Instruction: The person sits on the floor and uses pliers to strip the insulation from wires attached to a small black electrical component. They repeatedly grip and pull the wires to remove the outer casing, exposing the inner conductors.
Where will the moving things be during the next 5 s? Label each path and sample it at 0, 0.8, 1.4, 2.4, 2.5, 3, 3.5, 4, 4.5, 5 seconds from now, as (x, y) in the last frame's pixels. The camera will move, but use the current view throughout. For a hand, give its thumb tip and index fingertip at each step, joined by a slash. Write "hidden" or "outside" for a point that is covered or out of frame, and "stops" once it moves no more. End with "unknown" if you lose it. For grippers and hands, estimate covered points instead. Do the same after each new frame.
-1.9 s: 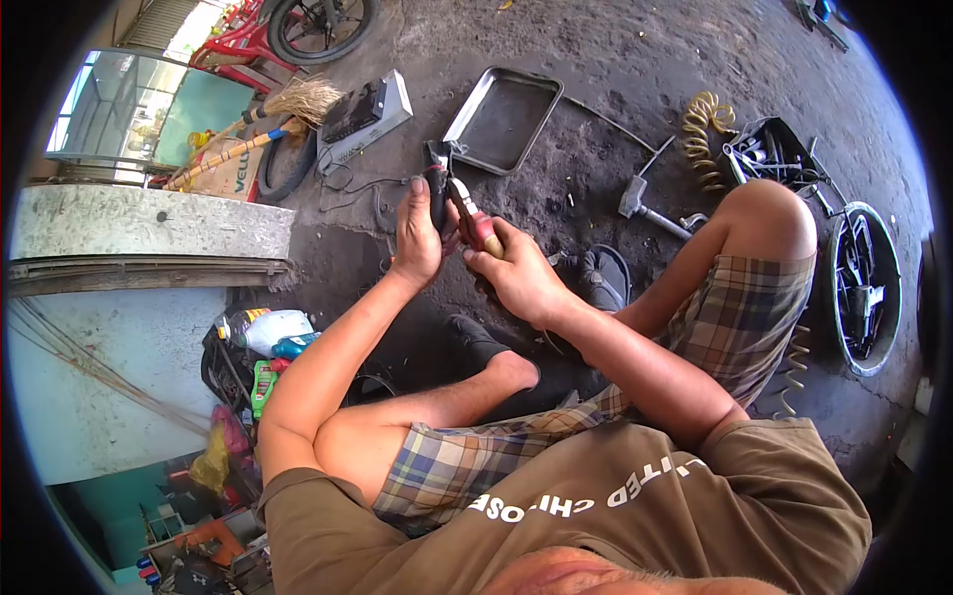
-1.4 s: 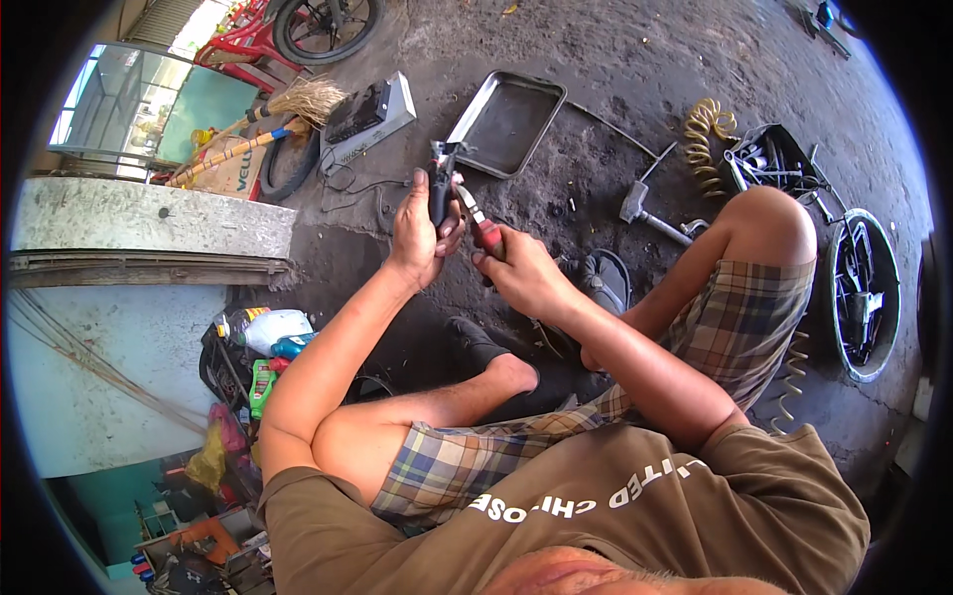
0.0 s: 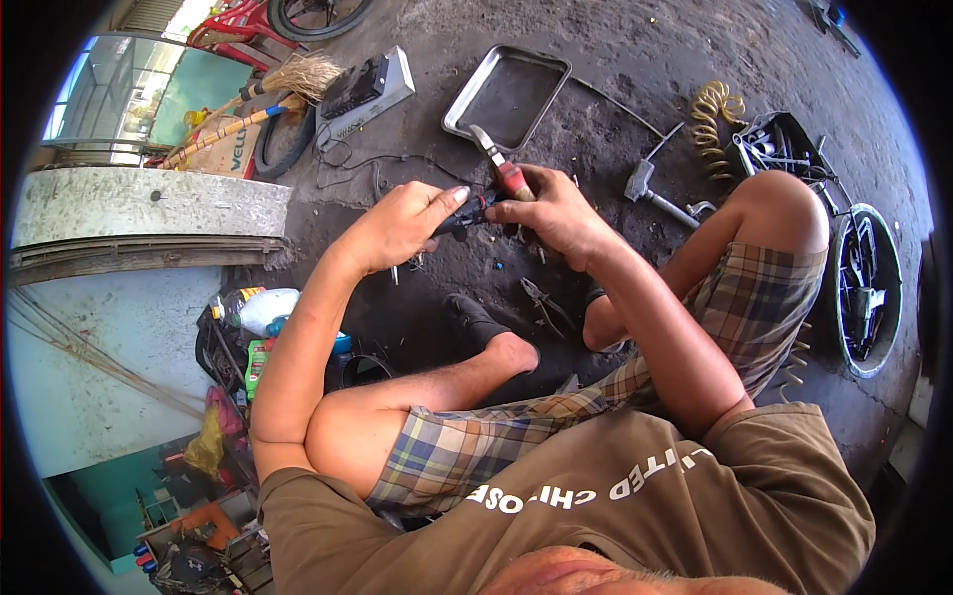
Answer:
red-handled cutting pliers: (509, 177) (513, 179) (534, 163) (486, 224) (486, 225) (487, 226) (489, 227) (489, 225) (471, 219) (471, 227)
black electrical component with wires: (462, 214) (465, 210) (444, 191) (430, 188) (431, 187) (434, 192) (441, 196) (442, 195) (422, 186) (423, 194)
left hand: (464, 190)/(441, 235) (466, 190)/(438, 229) (440, 167)/(450, 202) (462, 211)/(449, 195) (460, 211)/(449, 197) (464, 211)/(445, 189) (468, 212)/(446, 185) (470, 209)/(452, 196) (448, 202)/(434, 182) (449, 211)/(439, 181)
right hand: (490, 211)/(499, 191) (496, 209)/(509, 198) (514, 183)/(521, 180) (491, 232)/(494, 255) (492, 231)/(493, 254) (490, 226)/(485, 247) (489, 231)/(491, 246) (484, 226)/(492, 246) (484, 232)/(462, 247) (473, 255)/(462, 248)

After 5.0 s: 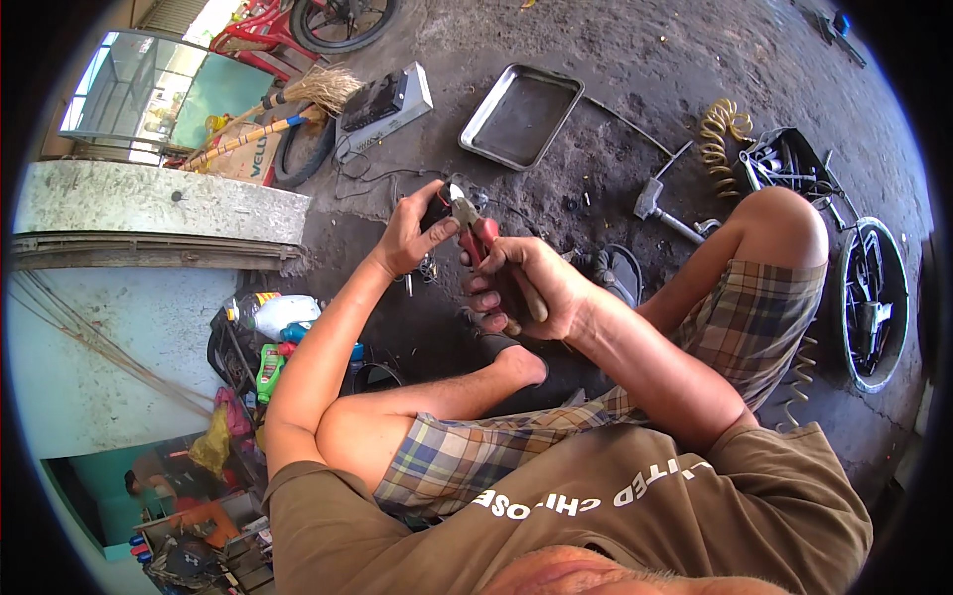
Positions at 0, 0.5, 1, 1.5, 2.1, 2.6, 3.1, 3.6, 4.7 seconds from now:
red-handled cutting pliers: (482, 239) (480, 240) (488, 230) (507, 213) (483, 247) (485, 244) (490, 244) (494, 241) (488, 258)
black electrical component with wires: (438, 207) (433, 206) (441, 211) (434, 195) (438, 210) (446, 213) (453, 211) (452, 207) (447, 227)
left hand: (462, 224)/(453, 195) (461, 226)/(459, 203) (459, 226)/(469, 221) (450, 209)/(456, 201) (467, 235)/(457, 211) (473, 228)/(467, 224) (476, 219)/(480, 219) (480, 222)/(471, 218) (471, 243)/(459, 242)
right hand: (483, 266)/(473, 260) (482, 266)/(473, 268) (488, 257)/(481, 251) (505, 237)/(510, 236) (497, 251)/(495, 268) (491, 253)/(493, 264) (492, 253)/(496, 266) (498, 248)/(498, 261) (495, 265)/(502, 276)

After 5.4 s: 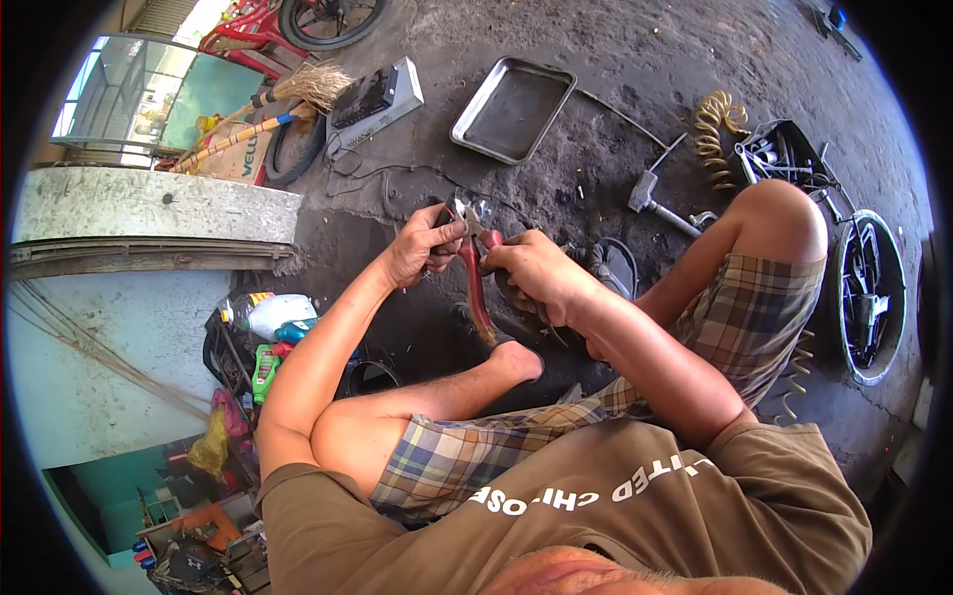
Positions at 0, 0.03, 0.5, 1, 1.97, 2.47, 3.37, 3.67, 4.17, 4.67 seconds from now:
red-handled cutting pliers: (481, 247) (482, 247) (485, 240) (475, 249) (477, 250) (479, 229) (523, 197) (521, 195) (498, 203) (492, 216)
black electrical component with wires: (447, 219) (447, 218) (453, 208) (433, 218) (440, 219) (452, 193) (446, 213) (437, 217) (429, 233) (429, 240)
left hand: (463, 219)/(461, 228) (463, 218)/(463, 227) (467, 209)/(476, 217) (457, 226)/(454, 228) (467, 233)/(451, 223) (464, 196)/(473, 211) (449, 237)/(444, 210) (445, 245)/(457, 219) (416, 271)/(445, 235) (411, 270)/(444, 240)
right hand: (483, 258)/(491, 272) (483, 257)/(491, 271) (484, 249)/(484, 262) (480, 257)/(488, 270) (485, 262)/(490, 270) (483, 240)/(484, 249) (503, 211)/(512, 225) (505, 216)/(525, 220) (461, 243)/(480, 229) (451, 260)/(472, 238)

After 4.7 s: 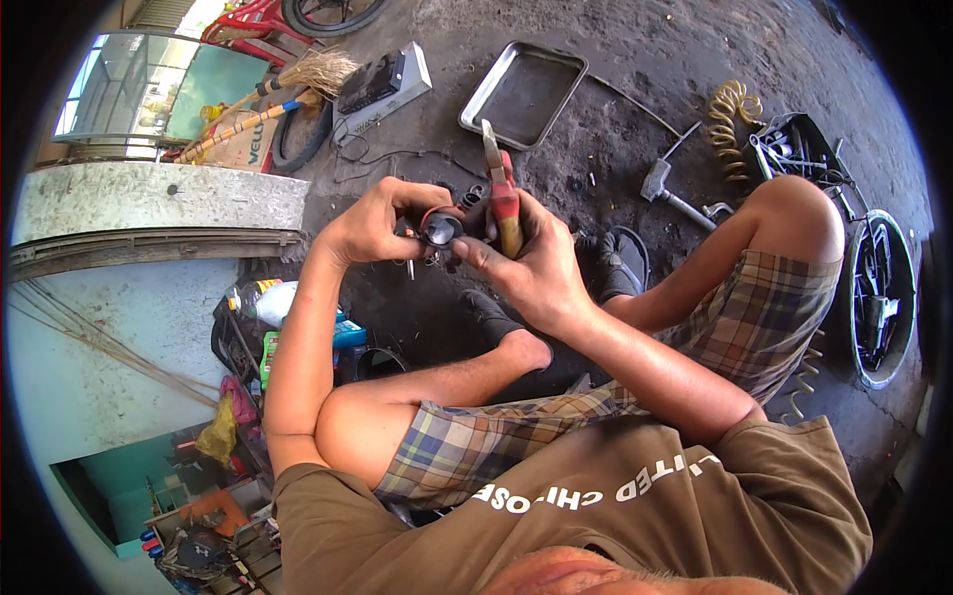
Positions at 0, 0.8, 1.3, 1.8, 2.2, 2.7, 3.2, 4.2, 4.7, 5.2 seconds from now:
red-handled cutting pliers: (505, 202) (484, 202) (463, 219) (468, 221) (474, 215) stops
black electrical component with wires: (439, 226) (421, 170) (434, 161) (442, 167) (449, 160) (462, 153) (428, 166) (418, 165) (431, 154) (430, 149)
left hand: (421, 256)/(454, 226) (440, 193)/(430, 163) (436, 194)/(457, 160) (450, 187)/(464, 173) (449, 183)/(467, 166) (459, 169)/(486, 164) (408, 138)/(457, 151) (389, 135)/(429, 139) (405, 143)/(439, 156) (398, 146)/(451, 144)
right hand: (462, 247)/(484, 225) (489, 201)/(499, 241) (486, 213)/(476, 254) (493, 197)/(479, 242) (494, 203)/(471, 226) (497, 206)/(482, 226) (500, 229)/(483, 232) (493, 247)/(496, 208) (496, 241)/(508, 211) (473, 243)/(488, 240)

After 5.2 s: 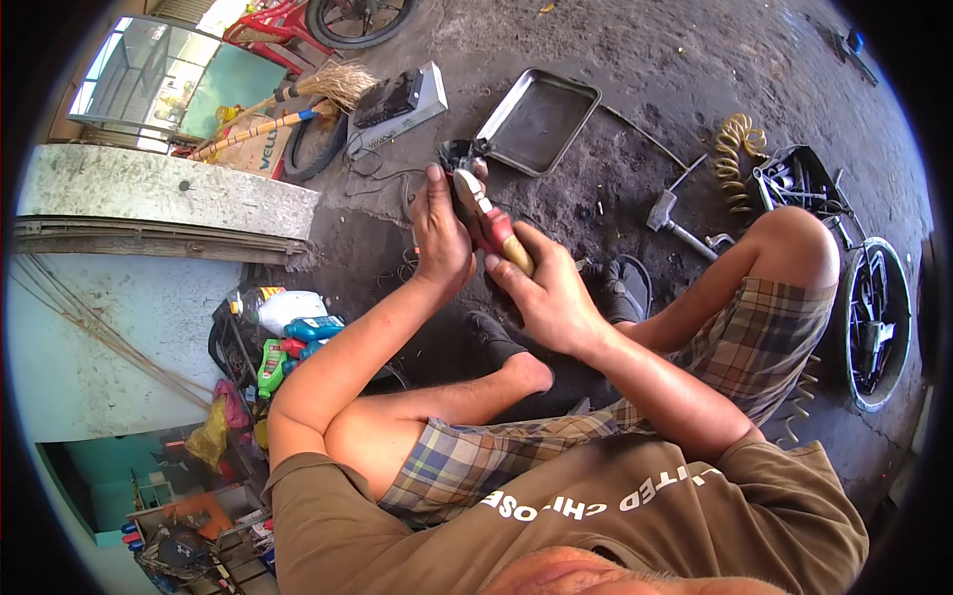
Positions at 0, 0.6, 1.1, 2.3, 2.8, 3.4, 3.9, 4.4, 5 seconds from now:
red-handled cutting pliers: (496, 231) (482, 241) (491, 227) (542, 182) (524, 202) (511, 219) (531, 187) (540, 182) (548, 182)
black electrical component with wires: (453, 170) (424, 185) (438, 188) (495, 241) (491, 267) (469, 259) (457, 245) (463, 238) (468, 234)
left hand: (422, 164)/(472, 166) (400, 156)/(444, 158) (425, 154)/(455, 174) (481, 252)/(494, 247) (477, 274)/(496, 270) (451, 267)/(469, 256) (433, 240)/(466, 234) (444, 232)/(474, 222) (451, 228)/(474, 222)
right hand: (490, 264)/(503, 262) (489, 278)/(488, 273) (511, 251)/(496, 251) (524, 222)/(531, 208) (532, 242)/(523, 227) (522, 255)/(519, 227) (530, 236)/(527, 204) (535, 227)/(538, 202) (547, 220)/(555, 203)

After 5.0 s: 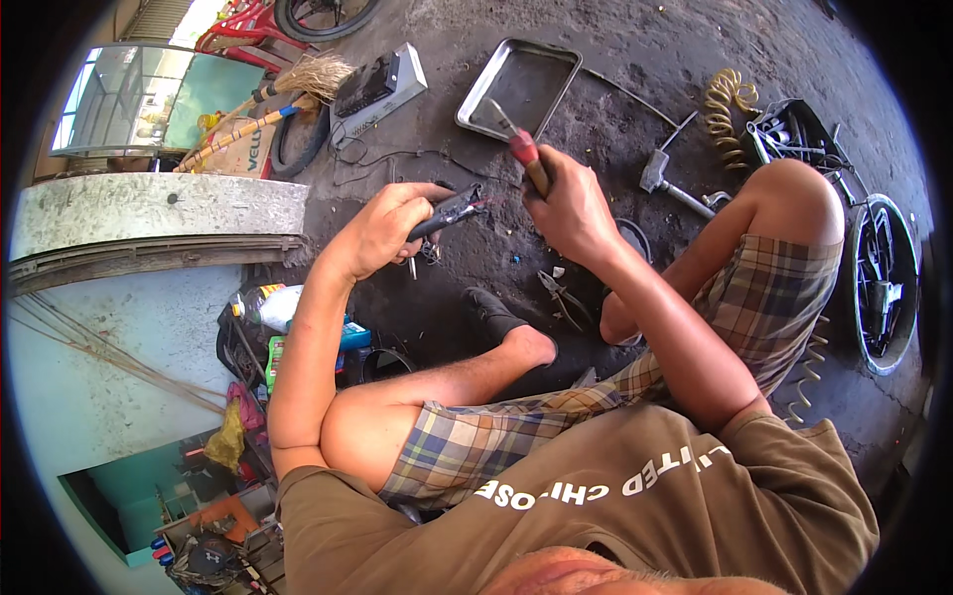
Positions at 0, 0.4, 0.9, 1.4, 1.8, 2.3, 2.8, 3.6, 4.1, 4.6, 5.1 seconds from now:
red-handled cutting pliers: (524, 150) (478, 198) (454, 234) (443, 240) (442, 243) (452, 249) (459, 249) (465, 235) (445, 240) (435, 247) (451, 246)
black electrical component with wires: (447, 211) (418, 195) (410, 183) (411, 176) (423, 180) (435, 184) (442, 186) (423, 187) (383, 190) (382, 179) (412, 179)
left hand: (427, 208)/(453, 199) (402, 189)/(423, 175) (389, 182)/(414, 167) (399, 156)/(416, 180) (414, 164)/(413, 187) (423, 171)/(417, 199) (429, 173)/(436, 193) (409, 179)/(410, 171) (363, 142)/(385, 151) (342, 132)/(394, 146) (384, 138)/(430, 163)
right hand: (527, 189)/(534, 171) (472, 231)/(474, 226) (464, 264)/(453, 261) (471, 262)/(439, 268) (472, 256)/(432, 278) (463, 252)/(436, 272) (459, 257)/(438, 260) (476, 282)/(483, 273) (457, 274)/(453, 265) (455, 284)/(445, 273) (459, 276)/(453, 275)

